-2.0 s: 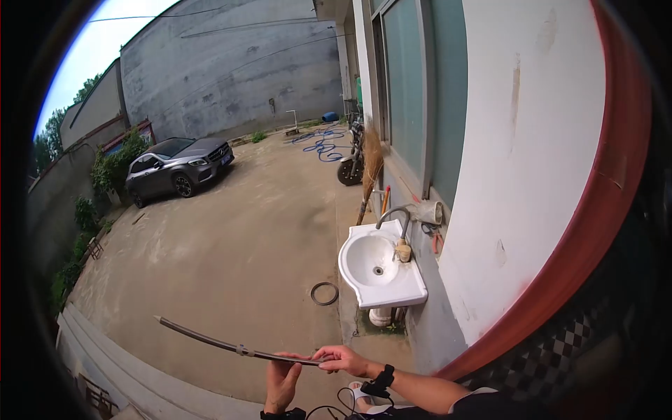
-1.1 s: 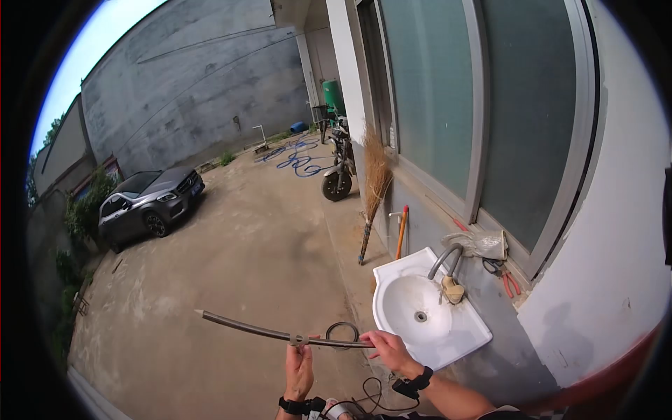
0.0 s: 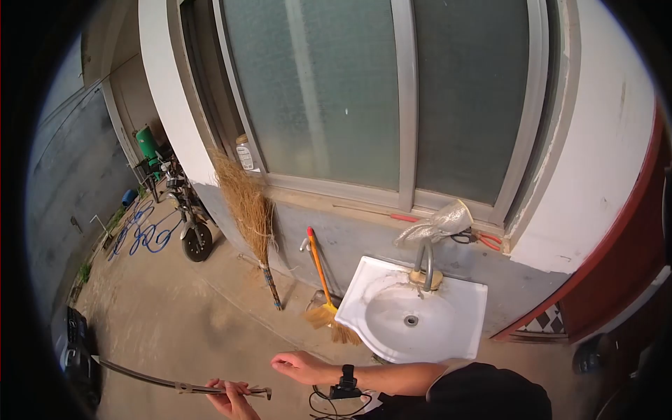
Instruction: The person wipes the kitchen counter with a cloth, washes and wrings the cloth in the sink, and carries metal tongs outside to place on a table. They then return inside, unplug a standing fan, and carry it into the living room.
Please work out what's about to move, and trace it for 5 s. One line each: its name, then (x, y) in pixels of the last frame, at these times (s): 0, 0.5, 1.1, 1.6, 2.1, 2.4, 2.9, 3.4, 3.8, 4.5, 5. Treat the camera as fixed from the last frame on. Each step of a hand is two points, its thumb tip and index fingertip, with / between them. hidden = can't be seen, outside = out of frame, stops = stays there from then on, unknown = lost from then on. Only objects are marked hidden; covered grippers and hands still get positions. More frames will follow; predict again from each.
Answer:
long metal tongs: (182, 386) (208, 333) (223, 319) (232, 310) (240, 301) (253, 291) (254, 292) (256, 297) (239, 312) (234, 306) (256, 250)
clear plastic bag: (439, 224) (439, 224) (410, 207) (388, 243) (371, 269) stops
red-handled pliers: (486, 239) (486, 239) (486, 239) (486, 239) (486, 239) (486, 242) (492, 263) (486, 261) (465, 233) (437, 217) (305, 280)
black-handled scissors: (461, 236) (461, 236) (461, 236) (461, 236) (461, 236) (461, 236) (461, 236) (461, 236) (451, 231) (415, 220) (275, 285)
left hand: (231, 385)/(221, 380) (242, 346)/(237, 344) (256, 335)/(251, 333) unknown
right hand: (278, 365)/(275, 361) (450, 242)/(454, 237) (430, 192)/(433, 193) unknown

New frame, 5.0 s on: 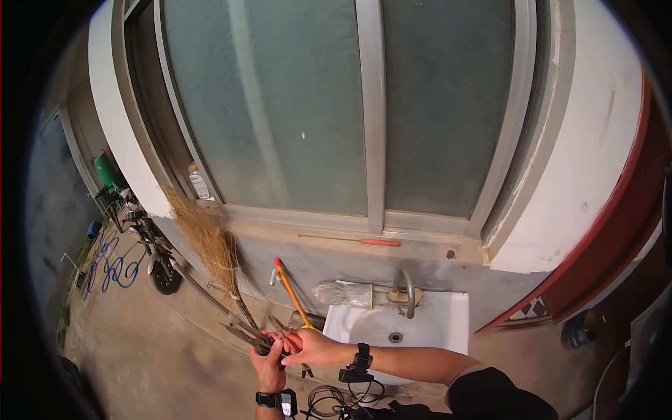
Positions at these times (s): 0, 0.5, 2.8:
long metal tongs: (228, 314) (193, 389) hidden
black-handled scissors: (255, 341) (219, 404) hidden
left hand: (280, 343)/(268, 332) (226, 399)/(222, 398) unknown
right hand: (285, 354)/(284, 339) (368, 243)/(368, 239) unknown

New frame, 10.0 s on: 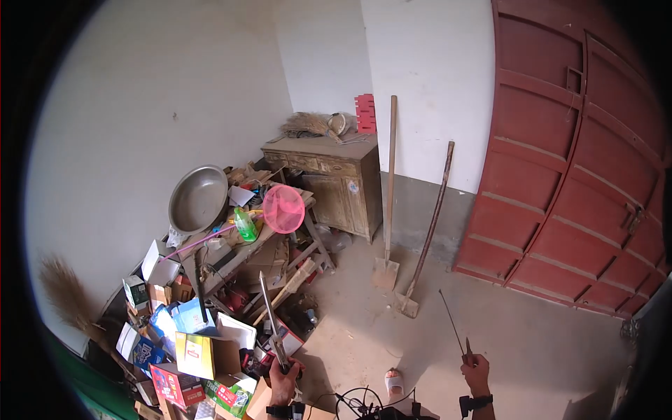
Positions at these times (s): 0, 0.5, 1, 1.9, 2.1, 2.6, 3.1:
long metal tongs: (275, 333) (279, 192) (343, 147) (353, 143) (350, 150) stops
red-handled pliers: (469, 355) (395, 221) (366, 165) (350, 148) stops
black-handled scissors: (281, 358) (288, 201) (335, 151) (345, 144) (341, 144) stops
long red-handled screwdriver: (459, 341) (385, 215) (368, 167) (354, 153) (358, 153) (358, 153) hidden
left hand: (298, 365)/(292, 361) (301, 205)/(298, 204) (339, 151)/(340, 152) (343, 149)/(343, 147) (338, 148)/(339, 146) (307, 129)/(310, 130) (242, 203)/(248, 202)
right hand: (463, 366)/(468, 364) (390, 223)/(392, 216) (359, 164)/(361, 162) (349, 150)/(351, 147) (351, 151)/(352, 148) (363, 171)/(364, 173) (363, 193)/(364, 194)

